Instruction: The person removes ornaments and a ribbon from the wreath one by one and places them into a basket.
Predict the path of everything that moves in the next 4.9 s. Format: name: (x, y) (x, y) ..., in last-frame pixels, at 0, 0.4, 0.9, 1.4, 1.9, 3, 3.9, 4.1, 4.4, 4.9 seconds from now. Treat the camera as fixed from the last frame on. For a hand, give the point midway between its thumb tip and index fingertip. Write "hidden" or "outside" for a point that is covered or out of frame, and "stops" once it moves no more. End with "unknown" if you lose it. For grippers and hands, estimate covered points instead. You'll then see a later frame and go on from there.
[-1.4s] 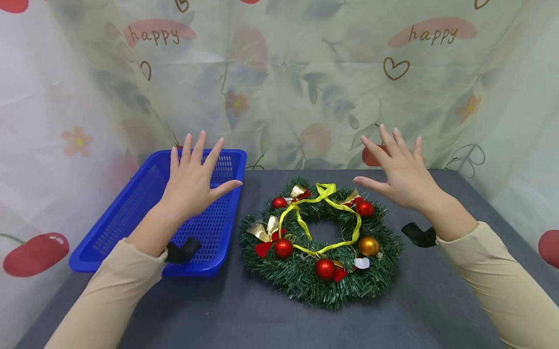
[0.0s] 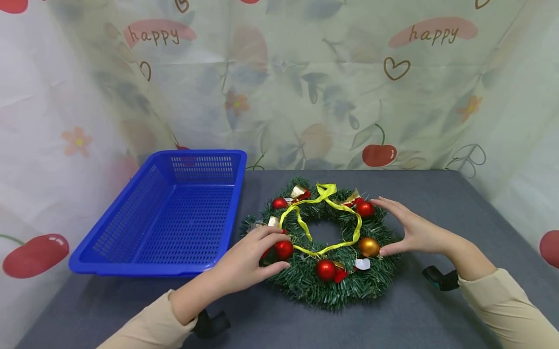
red ball ornament: (283, 249) (283, 249) (284, 249) (283, 250) (281, 251) (272, 235) (250, 208) (243, 201) (231, 192) (221, 180)
left hand: (290, 249) (290, 253) (289, 252) (288, 251) (285, 249) (276, 235) (253, 210) (245, 203) (234, 193) (225, 181)

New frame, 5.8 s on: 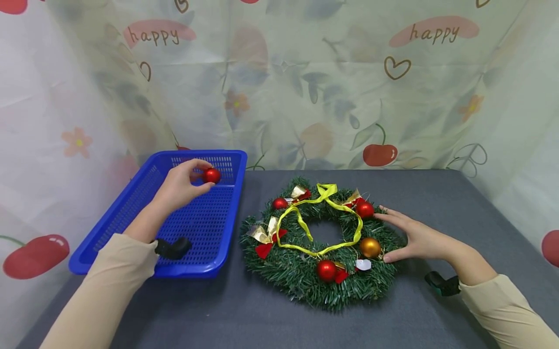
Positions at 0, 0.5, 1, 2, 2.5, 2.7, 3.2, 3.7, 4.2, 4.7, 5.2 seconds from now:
red ball ornament: (211, 176) (210, 181) (212, 186) (217, 234) stops
red ball ornament: (327, 270) (327, 270) (327, 270) (327, 270) (327, 270) (327, 270) (327, 270) (326, 271) (324, 272) (313, 269) (303, 265)
left hand: (215, 177) (214, 181) (216, 187) (231, 183) (273, 215) (292, 239) (321, 268) (330, 269) (327, 271) (316, 267) (306, 262)

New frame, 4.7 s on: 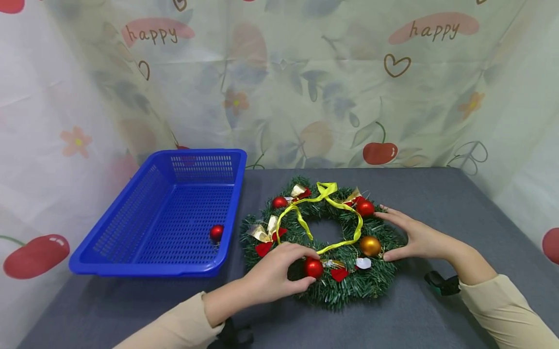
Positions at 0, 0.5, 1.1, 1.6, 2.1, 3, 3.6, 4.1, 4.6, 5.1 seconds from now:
red ball ornament: (314, 268) (303, 263) (293, 253) (290, 247) (287, 239) (270, 210) (247, 187) (231, 178) (220, 175) (216, 172)
left hand: (316, 265) (306, 260) (296, 251) (294, 246) (292, 238) (276, 212) (251, 188) (235, 179) (224, 174) (221, 170)

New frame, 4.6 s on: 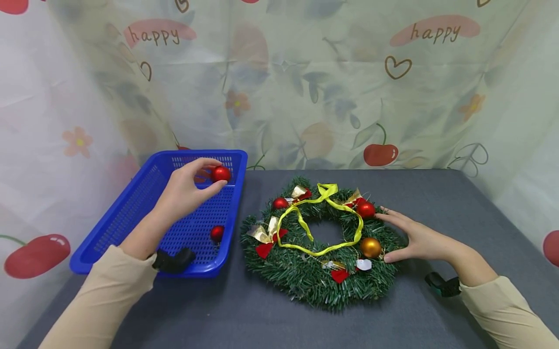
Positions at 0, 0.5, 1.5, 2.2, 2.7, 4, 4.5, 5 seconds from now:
red ball ornament: (221, 175) (217, 172) (212, 175) (214, 180) (219, 208) stops
left hand: (225, 175) (222, 171) (216, 175) (217, 180) (218, 182) (270, 188) (289, 191) (291, 193)

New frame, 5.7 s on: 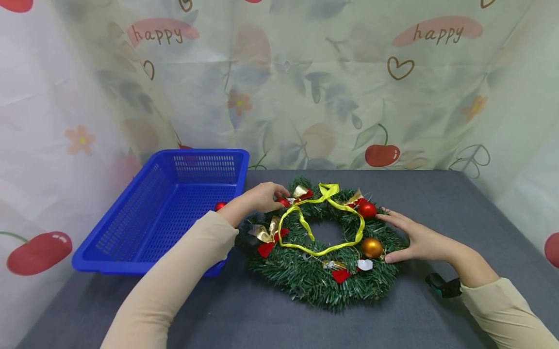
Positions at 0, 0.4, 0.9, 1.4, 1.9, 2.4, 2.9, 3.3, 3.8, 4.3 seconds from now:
red ball ornament: (283, 203) (283, 203) (282, 200) (279, 198) (279, 201) (274, 201) (267, 198) (263, 198) (257, 192) (250, 190)
left hand: (287, 201) (286, 203) (287, 200) (285, 199) (285, 202) (280, 202) (272, 199) (269, 197) (263, 192) (255, 190)

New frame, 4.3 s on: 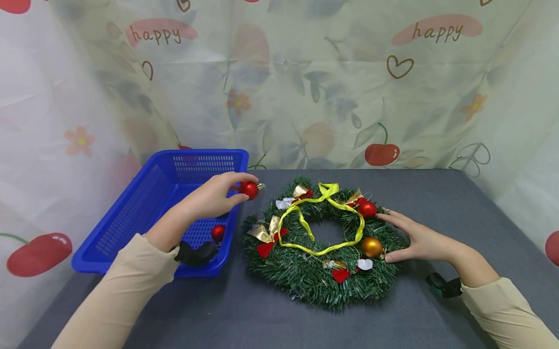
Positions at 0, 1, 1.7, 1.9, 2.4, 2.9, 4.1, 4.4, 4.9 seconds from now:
red ball ornament: (249, 190) (231, 188) (223, 185) (217, 183) (207, 183) (206, 189) (215, 219) stops
left hand: (254, 190) (237, 187) (230, 184) (224, 182) (214, 183) (213, 188) (216, 192) (220, 188) (258, 198)

